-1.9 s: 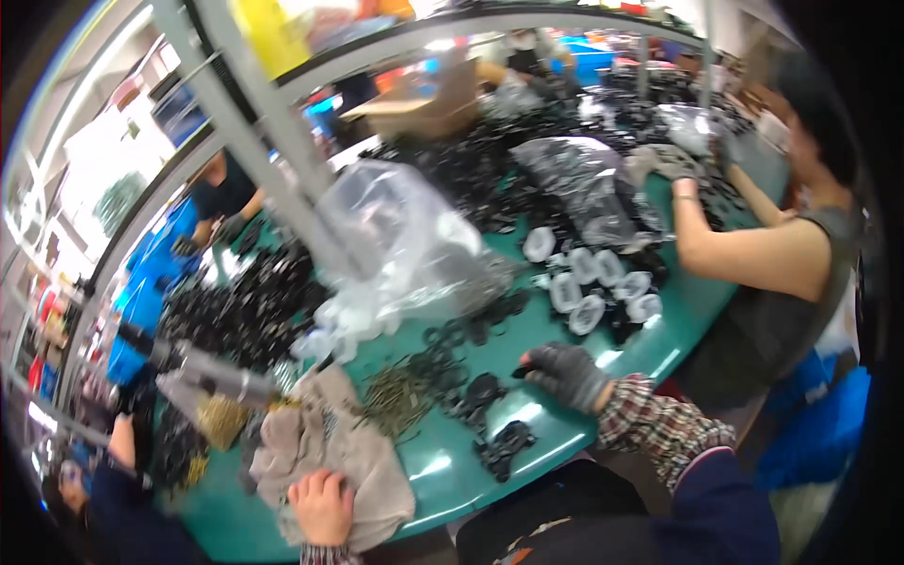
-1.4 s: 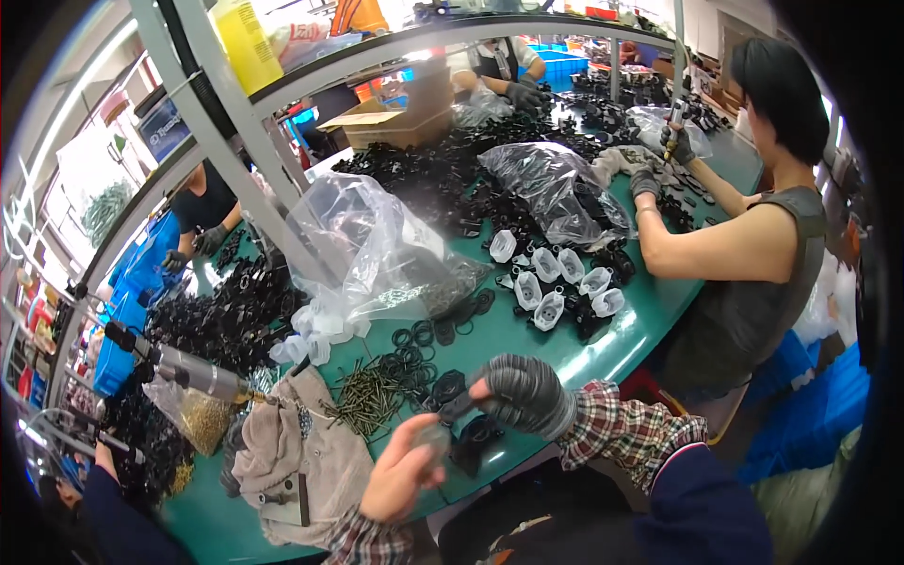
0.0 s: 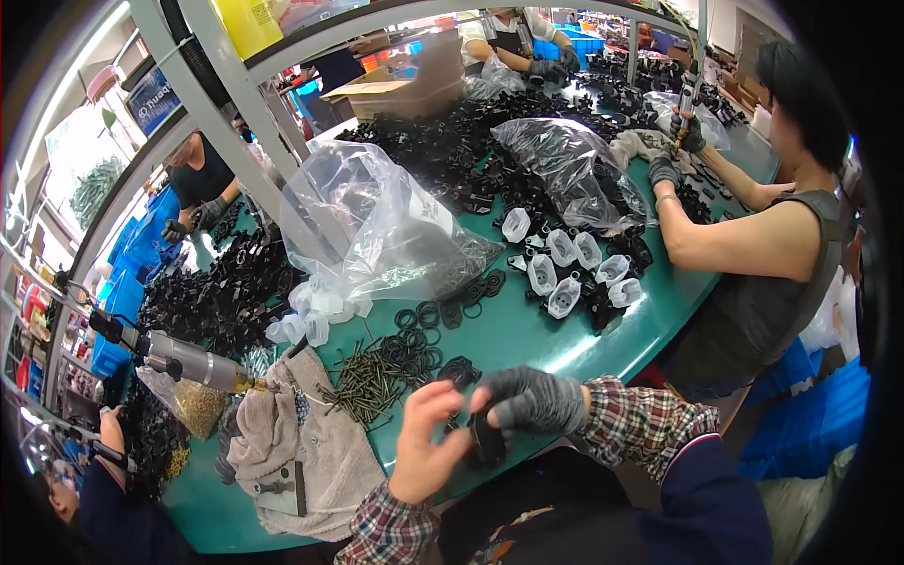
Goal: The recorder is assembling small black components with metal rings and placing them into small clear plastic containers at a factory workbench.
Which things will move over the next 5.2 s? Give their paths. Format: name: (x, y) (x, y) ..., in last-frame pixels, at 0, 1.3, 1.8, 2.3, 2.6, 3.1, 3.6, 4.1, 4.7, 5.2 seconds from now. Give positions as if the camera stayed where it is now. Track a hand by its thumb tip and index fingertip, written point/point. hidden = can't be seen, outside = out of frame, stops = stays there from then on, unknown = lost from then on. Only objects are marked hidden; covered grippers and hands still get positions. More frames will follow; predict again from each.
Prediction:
black plastic housing: (458, 374) (433, 375) (418, 386) (411, 404) (406, 401) (405, 407) (418, 399) (410, 405) (413, 411) (413, 411)
left hand: (474, 436)/(465, 414) (435, 390)/(427, 372) (417, 398)/(405, 386) (408, 421)/(395, 405) (402, 416)/(391, 398) (314, 377)/(310, 359) (404, 416)/(390, 378) (396, 420)/(371, 384) (288, 331)/(277, 321) (386, 370)/(378, 335)
right hand: (489, 418)/(475, 412) (454, 387)/(430, 355) (414, 333)/(412, 324) (342, 353)/(339, 343) (332, 357)/(330, 350) (341, 341)/(341, 333) (456, 365)/(446, 347) (428, 380)/(409, 351) (444, 338)/(436, 313) (390, 367)/(367, 321)

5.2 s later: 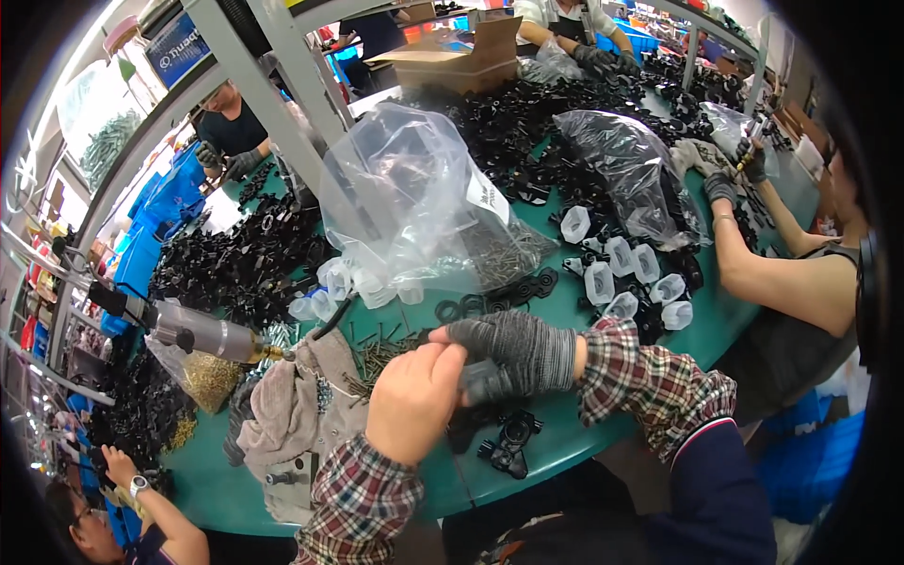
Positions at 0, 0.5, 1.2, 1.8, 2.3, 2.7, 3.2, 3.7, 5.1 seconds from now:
black plastic housing: (470, 425) (457, 434) (457, 424) (457, 418) (561, 327) stops
black plastic housing: (510, 444) (510, 444) (510, 444) (510, 444) (512, 450) (513, 450) (522, 448) (531, 446) hidden
clear plastic cup: (483, 381) hidden hidden (474, 403) (601, 303) stops
clear plastic cup: hidden hidden hidden hidden (524, 413) (528, 433) (536, 426) (542, 420) hidden
left hand: (455, 387)/(455, 349) (462, 454)/(430, 403) (442, 446)/(415, 404) (415, 457)/(382, 427) (503, 478)/(487, 439) (510, 471)/(490, 424) (495, 459)/(484, 425) (539, 465)/(525, 431) (565, 312)/(560, 265)
right hand: (467, 390)/(444, 332) (457, 435)/(445, 404) (396, 418)/(375, 373) (323, 312)/(334, 291) (506, 464)/(487, 423) (513, 480)/(478, 433) (454, 459)/(428, 403) (537, 456)/(533, 388) (669, 336)/(679, 283)

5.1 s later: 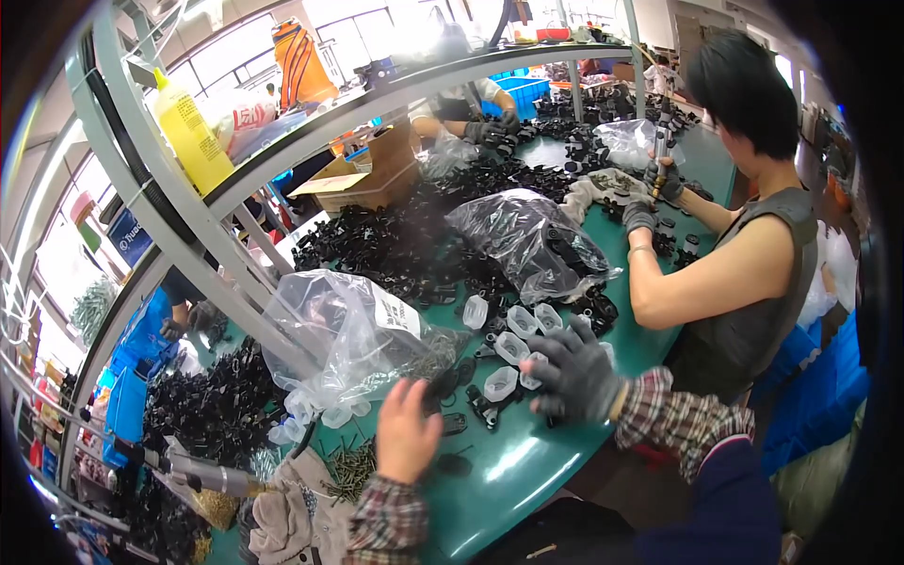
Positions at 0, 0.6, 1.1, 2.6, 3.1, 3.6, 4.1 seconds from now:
black plastic housing: hidden hidden hidden (480, 257) (428, 282) (358, 511) (400, 518)
left hand: (435, 416)/(418, 384) (393, 383)/(388, 351) (378, 437)/(377, 398) (473, 259)/(456, 239) (426, 265)/(414, 243) (353, 503)/(339, 483) (390, 551)/(380, 544)
right hand: (530, 411)/(526, 365) (397, 269)/(401, 254) (427, 271)/(413, 235) (468, 404)/(440, 400) (479, 265)/(473, 259) (461, 258)/(439, 238) (440, 540)/(421, 525)

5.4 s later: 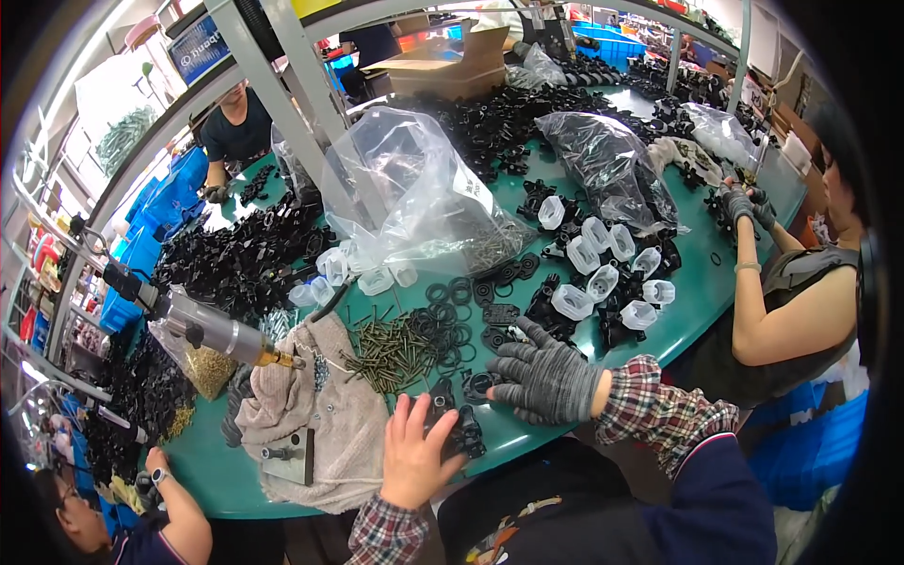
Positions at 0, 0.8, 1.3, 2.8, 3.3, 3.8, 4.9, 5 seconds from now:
black plastic housing: (439, 403) (419, 405) (395, 417) (402, 402) (416, 400) stops
left hand: (453, 452)/(454, 414) (402, 422)/(397, 398) (396, 425)/(383, 401) (385, 419)/(382, 405) (379, 422)/(376, 402) (414, 456)/(404, 430) (427, 465)/(419, 447) (433, 466)/(421, 447)
right hand: (515, 407)/(491, 390) (453, 355)/(450, 350) (400, 414)/(400, 405) (417, 399)/(399, 398) (402, 354)/(396, 341) (427, 357)/(418, 348) (439, 416)/(432, 400) (446, 341)/(442, 330)

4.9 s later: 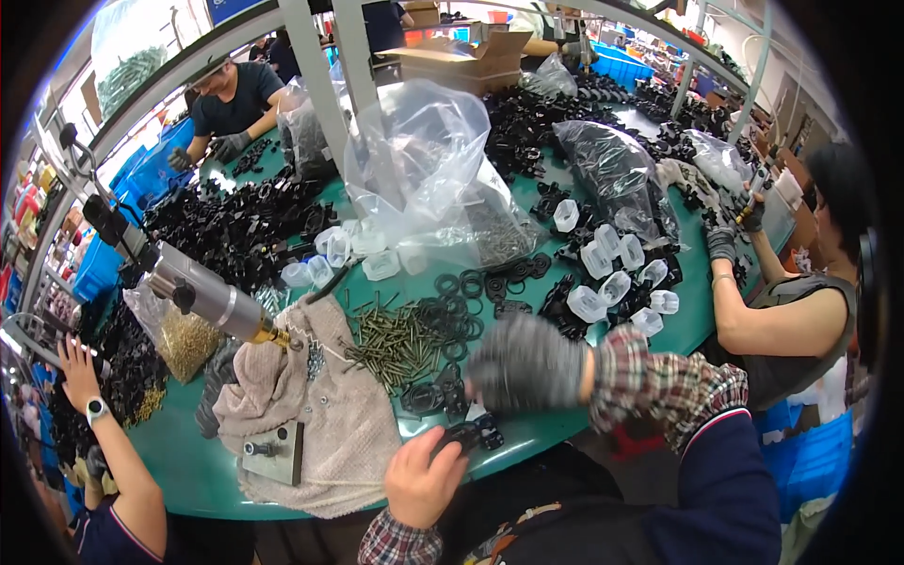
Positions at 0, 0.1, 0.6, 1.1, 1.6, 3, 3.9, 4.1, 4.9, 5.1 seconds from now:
clear plastic cup: hidden hidden hidden hidden hidden hidden (447, 380) (447, 379) (425, 389) (419, 391)
left hand: (459, 461)/(457, 441) (467, 463)/(462, 441) (472, 462)/(459, 434) (519, 422)/(507, 394) (524, 399)/(518, 374) (349, 389)/(335, 366) (423, 408)/(404, 373) (421, 403)/(400, 366) (411, 397)/(402, 366) (412, 396)/(399, 363)
right hand: (488, 405)/(478, 387) (493, 323)/(487, 311) (506, 333)/(500, 327) (530, 388)/(527, 384) (550, 379)/(539, 367) (375, 267)/(367, 256) (428, 406)/(404, 365) (420, 409)/(389, 363) (370, 412)/(334, 360) (361, 382)/(337, 329)

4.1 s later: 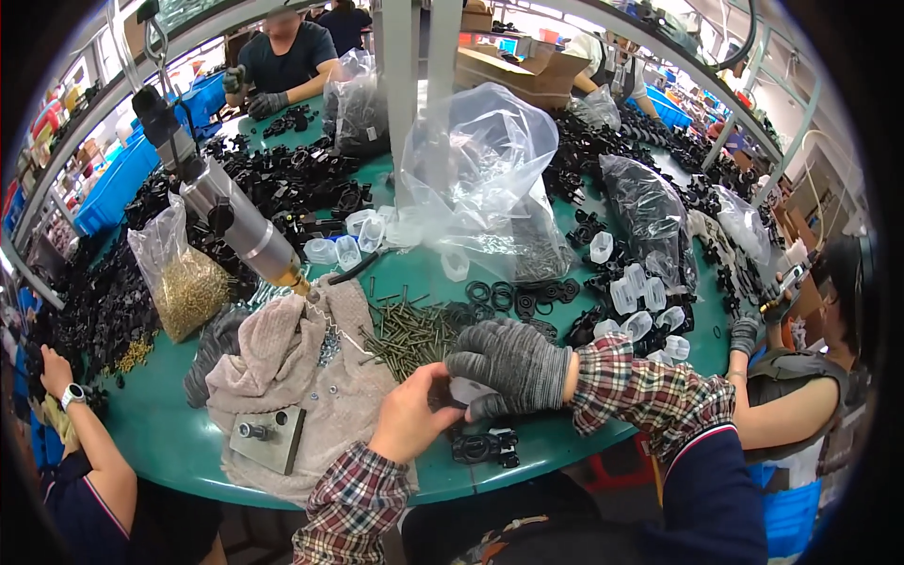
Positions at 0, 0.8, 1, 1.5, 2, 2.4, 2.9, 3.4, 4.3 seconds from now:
black plastic housing: (484, 448) (484, 448) (484, 448) (484, 448) (468, 444) (464, 445) hidden hidden (489, 420)
clear plastic cup: (470, 390) (447, 396) (441, 397) (426, 401) stops
clear plastic cup: (455, 263) (455, 263) (455, 263) (470, 336) (490, 443) (492, 439) hidden hidden (464, 426)
left hand: (461, 410)/(446, 370) (447, 403)/(442, 370) (451, 402)/(444, 367) (447, 465)/(438, 428) (475, 461)/(471, 427) (476, 460)/(466, 425) (483, 446)/(472, 418) (477, 447)/(477, 427) (480, 449)/(502, 429)
right hand: (469, 417)/(442, 365) (424, 414)/(389, 354) (424, 382)/(400, 321) (463, 280)/(456, 271) (538, 464)/(515, 458) (494, 452)/(483, 414) (490, 475)/(443, 432) (503, 488)/(455, 473) (457, 235)/(453, 223)

